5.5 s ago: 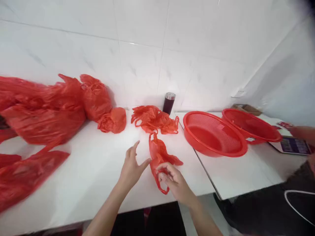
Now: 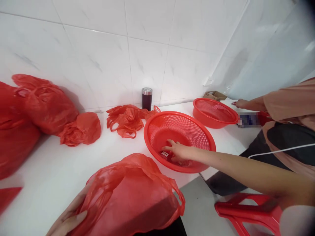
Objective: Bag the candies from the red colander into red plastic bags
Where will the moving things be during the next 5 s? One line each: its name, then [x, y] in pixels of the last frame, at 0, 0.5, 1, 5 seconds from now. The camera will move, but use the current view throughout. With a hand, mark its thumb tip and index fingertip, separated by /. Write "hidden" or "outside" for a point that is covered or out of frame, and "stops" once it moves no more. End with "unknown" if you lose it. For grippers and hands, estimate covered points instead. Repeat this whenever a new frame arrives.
red plastic bag: hidden hidden [139, 199] [116, 217]
handful of red wrapped candies: [167, 155] [183, 146] [174, 143] hidden
right hand: [172, 160]/[160, 149] [186, 154]/[177, 142] [175, 150]/[173, 146] [118, 159]/[95, 151]

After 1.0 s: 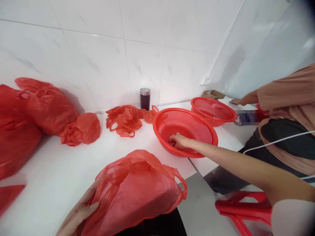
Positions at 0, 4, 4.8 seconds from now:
red plastic bag: [137, 193] [110, 200] [122, 174]
left hand: [102, 198]/[100, 175] [129, 156]/[133, 157] [115, 166]/[127, 172]
right hand: [173, 148]/[171, 144] [111, 149]/[90, 141] [127, 149]/[119, 142]

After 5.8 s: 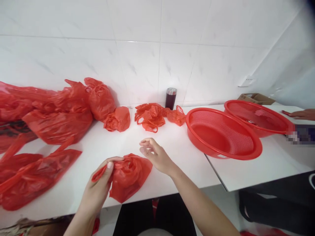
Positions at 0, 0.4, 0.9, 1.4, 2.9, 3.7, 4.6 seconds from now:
red plastic bag: [141, 176] [131, 183] [141, 177] [144, 177] [145, 174] [144, 161] [141, 163]
right hand: [141, 151]/[141, 145] [138, 163]/[127, 158] [144, 154]/[139, 145] [142, 151]/[140, 149] [152, 145]/[153, 142] [152, 153]/[150, 151] [153, 156]/[158, 159]

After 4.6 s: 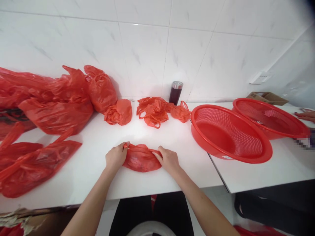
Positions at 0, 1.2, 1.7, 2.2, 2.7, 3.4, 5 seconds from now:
red plastic bag: [142, 159] [118, 142] outside outside hidden hidden hidden
red plastic bag: [181, 113] [181, 113] [181, 113] [181, 113] [180, 110] hidden [150, 152]
left hand: [128, 143]/[128, 147] [116, 132]/[115, 134] outside [15, 139]/[14, 132] [151, 139]/[154, 135] unknown
right hand: [155, 153]/[159, 156] [169, 153]/[170, 153] [166, 155]/[168, 154] [165, 154]/[165, 155] [175, 122]/[175, 118] [155, 172]/[151, 164] [173, 159]/[169, 151]

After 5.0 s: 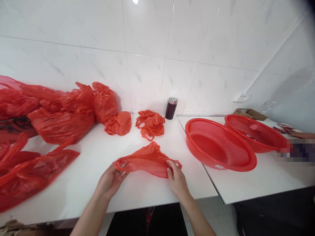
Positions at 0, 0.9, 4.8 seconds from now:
red plastic bag: [148, 162] [157, 170] [159, 222]
left hand: [124, 164]/[124, 163] [151, 174]/[154, 172] [135, 187]/[139, 182]
right hand: [170, 168]/[166, 161] [163, 171]/[159, 160] unknown

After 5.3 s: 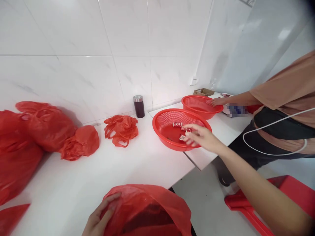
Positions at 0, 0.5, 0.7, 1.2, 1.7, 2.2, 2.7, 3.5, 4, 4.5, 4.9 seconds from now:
red plastic bag: [148, 212] [136, 189] [130, 169] [138, 168] [150, 168] [139, 169] [137, 168] [134, 176] [123, 161] [111, 163] [100, 194]
handful of red wrapped candies: [181, 127] [180, 126] [179, 127] [180, 126] [142, 165] [142, 170] [142, 170] [142, 170] [129, 177] hidden hidden
few red wrapped candies: [183, 138] [183, 138] [183, 138] [183, 138] [183, 138] [177, 132] [171, 126] [133, 179] hidden hidden hidden
left hand: [115, 202]/[120, 194] [97, 180]/[102, 172] [103, 170]/[105, 165] [113, 169]/[111, 162] [124, 167]/[119, 156] [121, 175]/[118, 163] [113, 187]/[106, 174] [102, 198]/[102, 197] [54, 133]/[63, 138] [121, 139]/[121, 128] [102, 138]/[103, 154]
right hand: [186, 133]/[182, 127] [176, 137]/[175, 122] [176, 134]/[172, 124] [177, 127]/[175, 123] [148, 160]/[137, 161] [166, 138]/[164, 129] [170, 128]/[170, 125] [156, 146]/[150, 139] [149, 107]/[148, 103] [91, 124]/[88, 121] [111, 142]/[105, 142]

